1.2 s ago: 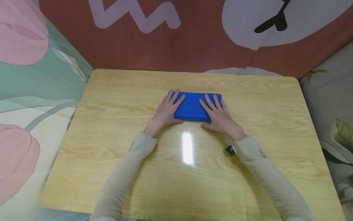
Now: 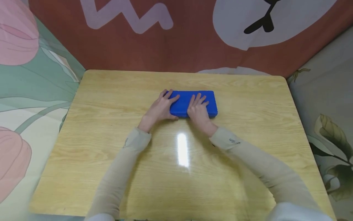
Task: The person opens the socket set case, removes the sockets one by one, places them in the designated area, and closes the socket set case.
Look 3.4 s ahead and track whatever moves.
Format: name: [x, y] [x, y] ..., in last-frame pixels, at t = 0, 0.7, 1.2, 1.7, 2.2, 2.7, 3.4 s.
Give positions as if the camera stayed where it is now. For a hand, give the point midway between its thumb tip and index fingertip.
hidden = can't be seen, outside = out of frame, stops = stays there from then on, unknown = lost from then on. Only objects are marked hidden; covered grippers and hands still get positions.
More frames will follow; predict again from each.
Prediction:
blue plastic socket set case: [191, 104] [191, 105] [189, 106] [190, 107] [190, 109] [193, 105] [198, 107]
right hand: [194, 100] [194, 105] [192, 116] [195, 119] [198, 98] [201, 81] [202, 72]

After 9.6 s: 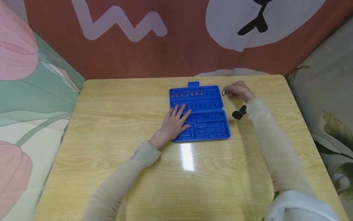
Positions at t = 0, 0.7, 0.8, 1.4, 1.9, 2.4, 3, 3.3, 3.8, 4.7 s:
right hand: [225, 89] [223, 92] [223, 92] [226, 91] [226, 91] [226, 91] [207, 87] [204, 90] [202, 93] [203, 89]

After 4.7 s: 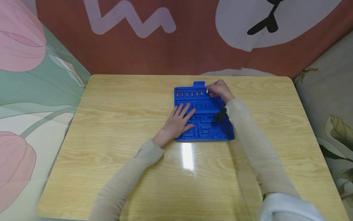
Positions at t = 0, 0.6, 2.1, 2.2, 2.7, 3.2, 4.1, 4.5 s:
small metal bit socket: [207, 91] [211, 90] [232, 92] stops
right hand: [209, 89] [214, 85] [233, 90] [234, 90] [237, 91] [238, 91] [210, 84] [206, 89]

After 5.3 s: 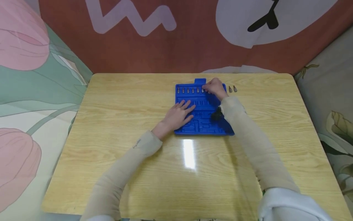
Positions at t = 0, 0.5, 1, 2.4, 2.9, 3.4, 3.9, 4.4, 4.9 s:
small metal bit socket: [203, 90] [202, 91] [203, 87] [221, 83] [241, 88] [238, 89] stops
right hand: [205, 88] [204, 87] [206, 84] [223, 79] [241, 85] stops

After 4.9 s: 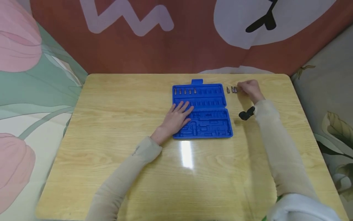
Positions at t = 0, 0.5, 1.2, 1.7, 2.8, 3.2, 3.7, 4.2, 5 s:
small metal bit socket: [195, 91] [195, 91] [195, 91] [195, 92] [195, 90] [196, 90] [207, 86] [240, 87] [239, 90]
right hand: [238, 85] [207, 83] [198, 89] [197, 90] [198, 86] [198, 85] [211, 81] [239, 83] [241, 87]

